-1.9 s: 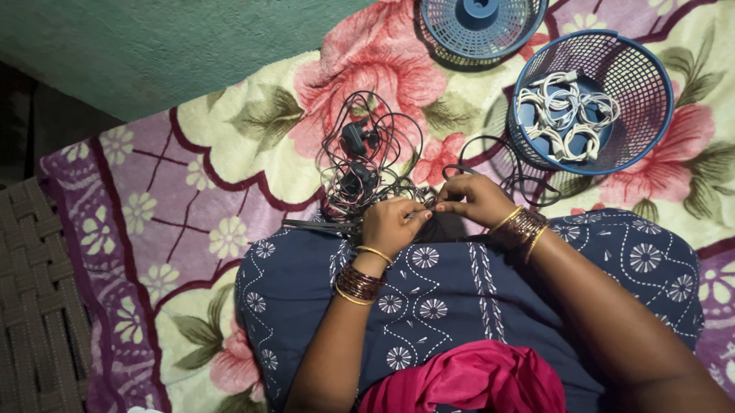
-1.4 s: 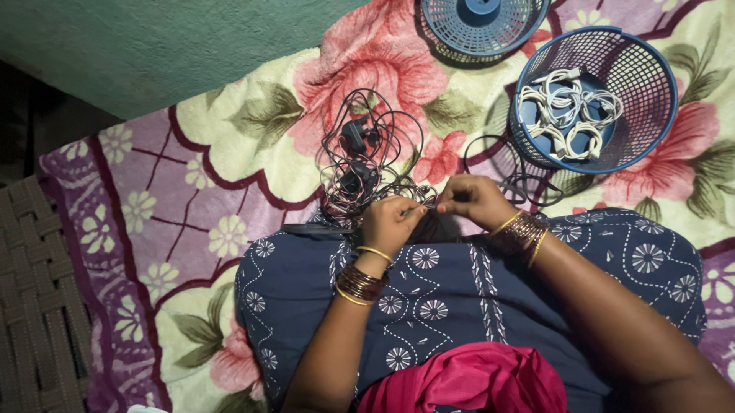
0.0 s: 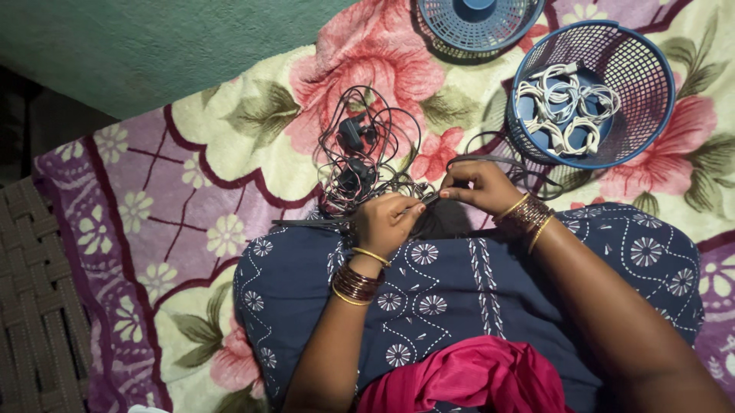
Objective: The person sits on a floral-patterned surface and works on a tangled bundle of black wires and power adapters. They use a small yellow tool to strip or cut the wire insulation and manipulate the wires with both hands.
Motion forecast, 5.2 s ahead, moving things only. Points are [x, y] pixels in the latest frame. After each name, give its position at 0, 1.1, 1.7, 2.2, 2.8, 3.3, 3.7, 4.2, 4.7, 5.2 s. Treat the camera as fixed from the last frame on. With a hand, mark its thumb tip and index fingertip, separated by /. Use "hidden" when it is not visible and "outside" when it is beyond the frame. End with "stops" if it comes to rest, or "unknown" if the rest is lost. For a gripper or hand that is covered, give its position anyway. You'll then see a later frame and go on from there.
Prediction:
flat black cable with coloured plugs: [433, 198] [429, 202] [436, 196] [420, 174] [431, 188] [439, 207] [436, 204] [433, 206] [437, 204] [437, 201]
left hand: [421, 205]/[417, 204] [421, 204]/[417, 203] [421, 204]/[420, 200] [381, 192]/[384, 190] [400, 198]/[399, 199] [429, 215]/[426, 214] [423, 206]/[419, 206] [431, 210]/[430, 205] [428, 211]/[423, 209] [426, 205]/[423, 204]
right hand: [442, 197]/[448, 192] [434, 207]/[440, 207] [447, 205]/[446, 195] [461, 180]/[458, 179] [468, 197]/[460, 184] [450, 208]/[453, 206] [451, 203]/[455, 205] [438, 211]/[440, 207] [449, 205]/[450, 204] [449, 202]/[456, 199]

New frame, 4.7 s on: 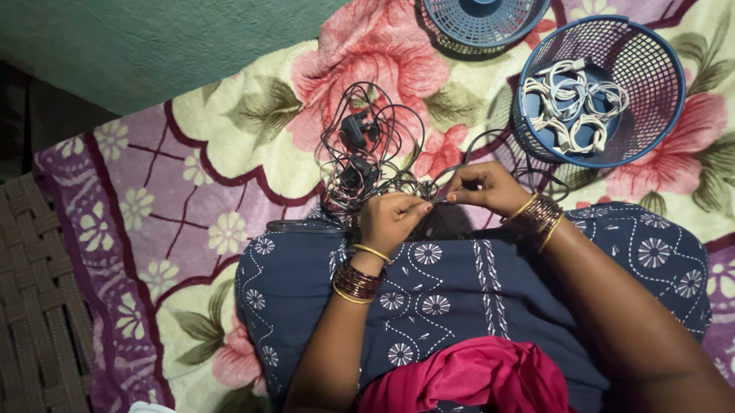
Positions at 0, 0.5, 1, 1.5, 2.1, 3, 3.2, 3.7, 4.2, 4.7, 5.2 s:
right hand: [450, 199]/[452, 199] [451, 196]/[457, 194] [443, 200]/[446, 198] [451, 199]/[451, 199] [451, 201]/[452, 194] [443, 206]/[449, 202] [446, 209]/[443, 207] [447, 213]/[460, 212] [445, 207]/[455, 205] [448, 204]/[446, 200] [440, 209]/[440, 202]

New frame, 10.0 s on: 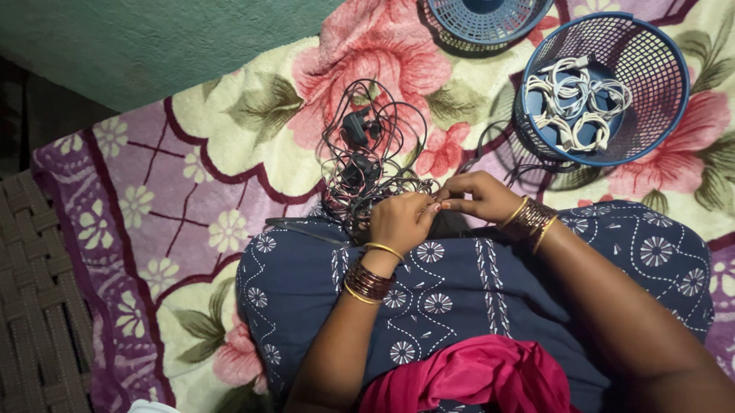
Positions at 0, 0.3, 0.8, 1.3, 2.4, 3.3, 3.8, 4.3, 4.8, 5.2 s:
right hand: [443, 209]/[440, 203] [447, 207]/[443, 203] [445, 207]/[444, 201] [443, 207]/[445, 200] [445, 204]/[446, 198] [445, 201]/[465, 200] [444, 204]/[445, 196] [446, 197]/[448, 189] [446, 198]/[452, 192] [444, 202]/[451, 199]

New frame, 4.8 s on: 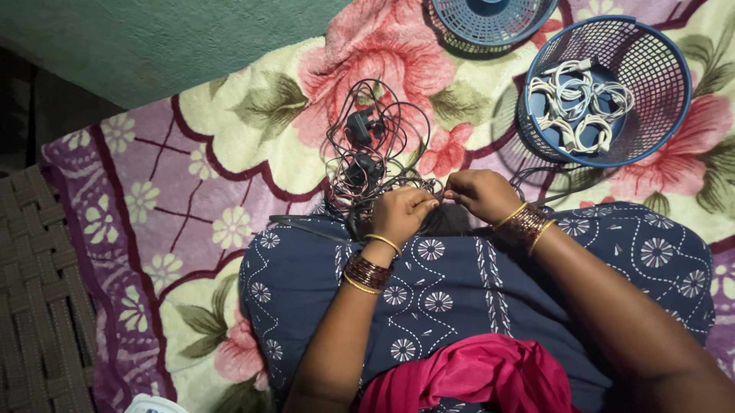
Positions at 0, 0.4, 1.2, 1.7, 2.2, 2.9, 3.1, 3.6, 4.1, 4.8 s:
flat black cable with coloured plugs: [441, 198] [437, 197] [434, 199] [440, 195] [450, 208] [437, 170] [446, 177] [443, 181] stops
left hand: [434, 202]/[430, 200] [429, 199]/[430, 195] [427, 202]/[420, 206] [423, 213]/[417, 220] [441, 237]/[433, 242] [388, 172]/[387, 175] [401, 179]/[398, 178] [420, 184]/[415, 183] [442, 188]/[432, 190] [436, 185]/[437, 181]
right hand: [447, 198]/[453, 191] [445, 202]/[452, 199] [447, 198]/[447, 192] [463, 176]/[451, 163] [470, 166]/[458, 153] [489, 181]/[480, 176] [502, 177]/[487, 177] [467, 188]/[468, 182] [450, 185]/[456, 183] [449, 190]/[458, 188]

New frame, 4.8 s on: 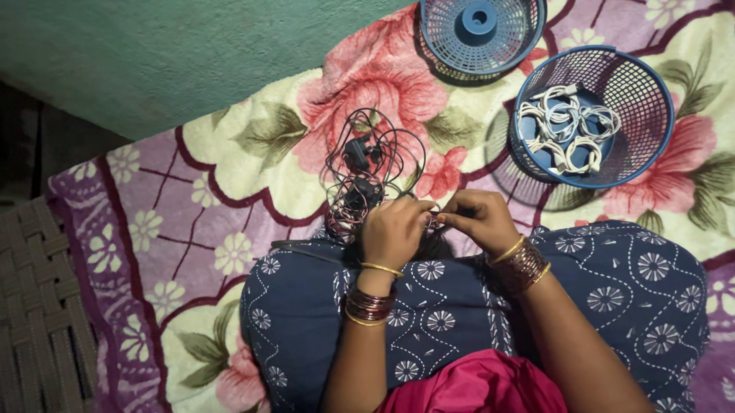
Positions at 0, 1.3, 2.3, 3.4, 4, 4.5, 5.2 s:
flat black cable with coloured plugs: [433, 215] [427, 217] [429, 229] [391, 224] [408, 233] [403, 234] [427, 241]
left hand: [427, 215]/[428, 211] [416, 216]/[412, 214] [427, 237]/[423, 236] [315, 279]/[317, 265] [386, 254]/[383, 248] [368, 236]/[366, 235] [420, 249]/[417, 244]
right hand: [441, 219]/[449, 217] [438, 219]/[442, 214] [439, 223]/[440, 217] [454, 203]/[451, 183] [441, 216]/[447, 202] [441, 228]/[434, 234] [461, 239]/[457, 232]

